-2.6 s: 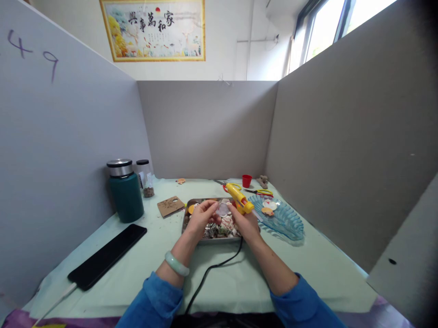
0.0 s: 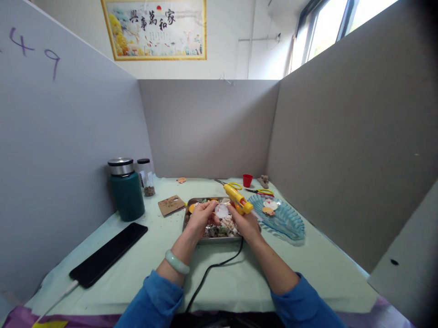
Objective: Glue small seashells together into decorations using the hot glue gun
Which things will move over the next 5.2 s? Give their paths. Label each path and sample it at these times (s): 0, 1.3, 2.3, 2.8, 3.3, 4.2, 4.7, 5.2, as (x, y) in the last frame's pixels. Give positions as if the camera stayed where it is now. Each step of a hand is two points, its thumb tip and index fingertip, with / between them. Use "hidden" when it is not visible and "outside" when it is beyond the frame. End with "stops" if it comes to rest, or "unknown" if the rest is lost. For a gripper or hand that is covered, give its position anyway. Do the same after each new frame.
yellow hot glue gun: (238, 198) hidden (227, 204) stops
white seashell decoration with red stripes: (222, 210) (206, 199) (207, 201) (208, 205) (210, 202) (207, 199) stops
left hand: (219, 202)/(221, 207) (204, 197)/(202, 198) (206, 197)/(205, 197) (207, 198)/(207, 198) (208, 197)/(207, 199) (205, 197)/(204, 198) (202, 197)/(203, 197) (201, 197)/(203, 196)

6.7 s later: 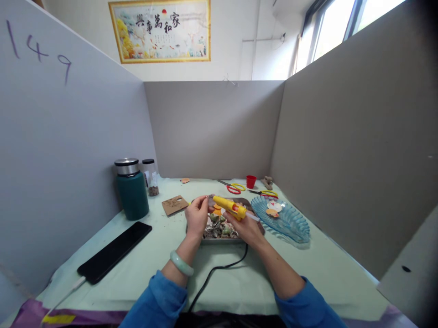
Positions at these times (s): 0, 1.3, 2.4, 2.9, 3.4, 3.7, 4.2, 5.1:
yellow hot glue gun: (231, 206) (230, 206) (242, 197) (242, 198) (241, 199) stops
white seashell decoration with red stripes: (210, 201) (211, 202) (225, 210) (225, 209) (224, 211) stops
left hand: (208, 198)/(210, 197) (210, 197)/(210, 197) (224, 205)/(222, 206) (223, 203)/(223, 204) (223, 203)/(223, 208) (222, 203)/(222, 209) (224, 205)/(224, 207) (224, 206)/(223, 212)
right hand: (225, 213)/(224, 210) (225, 212)/(224, 211) (233, 207)/(235, 203) (234, 207)/(235, 204) unknown

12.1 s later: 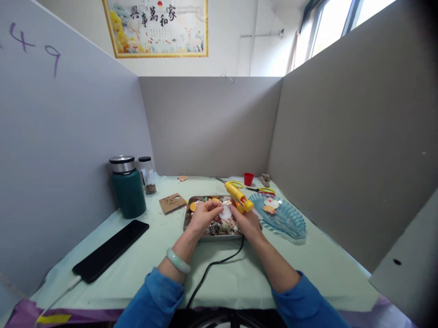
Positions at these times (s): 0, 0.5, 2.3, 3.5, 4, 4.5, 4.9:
left hand: (226, 208)/(224, 208) (225, 206)/(221, 210) (221, 205)/(222, 203) (218, 208)/(220, 206) stops

